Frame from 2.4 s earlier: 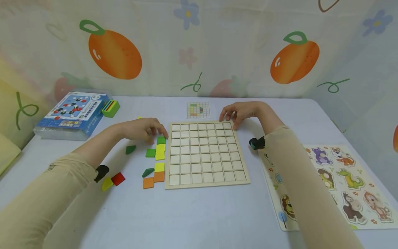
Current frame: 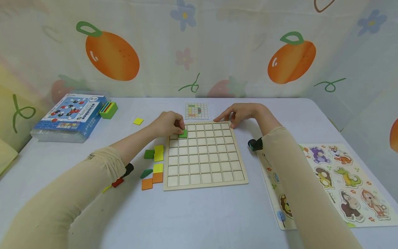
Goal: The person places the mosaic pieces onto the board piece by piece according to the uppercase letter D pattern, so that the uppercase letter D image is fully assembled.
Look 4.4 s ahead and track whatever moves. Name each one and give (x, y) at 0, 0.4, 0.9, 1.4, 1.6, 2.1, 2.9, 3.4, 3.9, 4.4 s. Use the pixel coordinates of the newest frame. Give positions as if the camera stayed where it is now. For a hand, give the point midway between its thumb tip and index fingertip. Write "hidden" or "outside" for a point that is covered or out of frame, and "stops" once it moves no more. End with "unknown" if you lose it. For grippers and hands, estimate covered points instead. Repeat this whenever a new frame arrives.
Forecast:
light green square tile: (149, 154) (149, 154) (149, 154) (149, 154) (149, 154) (149, 154) (150, 154) (149, 151) (156, 142) (180, 130)
left hand: (180, 131) (180, 133) (180, 133) (164, 128) (153, 132) (140, 147) (149, 152) (148, 151) (155, 140) (177, 128)

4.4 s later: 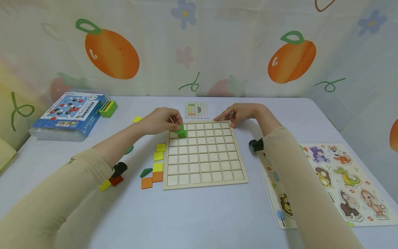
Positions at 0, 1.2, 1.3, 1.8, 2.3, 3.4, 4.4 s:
light green square tile: (180, 129) (193, 133) stops
left hand: (177, 127) (189, 133) (189, 132) (183, 127) (152, 111) (136, 120) (134, 120)

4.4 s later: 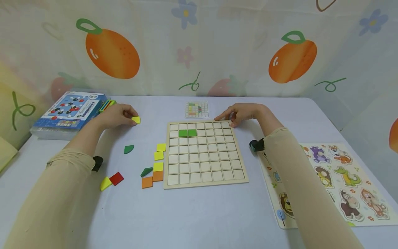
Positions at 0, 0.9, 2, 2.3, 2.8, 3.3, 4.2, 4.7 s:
yellow square tile: (136, 120) (178, 121) (202, 133) stops
left hand: (135, 120) (176, 119) (199, 131) (198, 132) (192, 130) (155, 134) (128, 149) (128, 150)

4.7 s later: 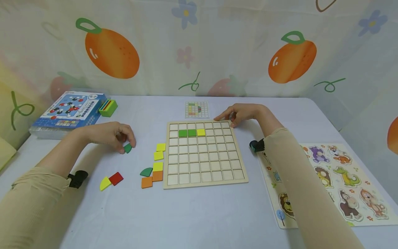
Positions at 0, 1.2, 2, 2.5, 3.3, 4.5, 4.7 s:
dark green quarter-circle tile: (127, 148) (170, 126) (211, 138) stops
left hand: (128, 150) (166, 126) (207, 135) (208, 138) (204, 133) (127, 172) (122, 177)

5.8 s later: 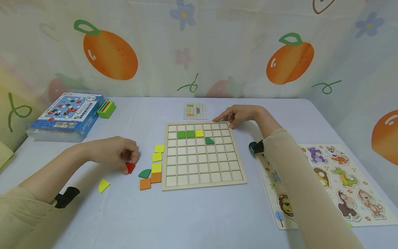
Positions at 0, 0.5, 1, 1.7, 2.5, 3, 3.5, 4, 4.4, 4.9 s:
red square tile: (130, 167) (151, 152) (181, 145) (206, 146) (211, 149) stops
left hand: (129, 168) (150, 152) (180, 146) (204, 145) (207, 148) (204, 146) (185, 143) (148, 163) (142, 173) (142, 175)

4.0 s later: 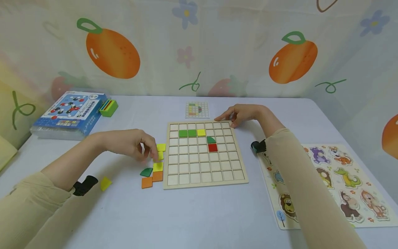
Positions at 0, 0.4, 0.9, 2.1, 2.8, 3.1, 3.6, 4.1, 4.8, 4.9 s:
dark green quarter-circle tile: (147, 172) (146, 172) (145, 173) (141, 170) (142, 165) (154, 154) (193, 146) (213, 155) stops
left hand: (150, 162) (144, 172) (144, 173) (140, 174) (140, 167) (153, 158) (193, 150) (213, 152) stops

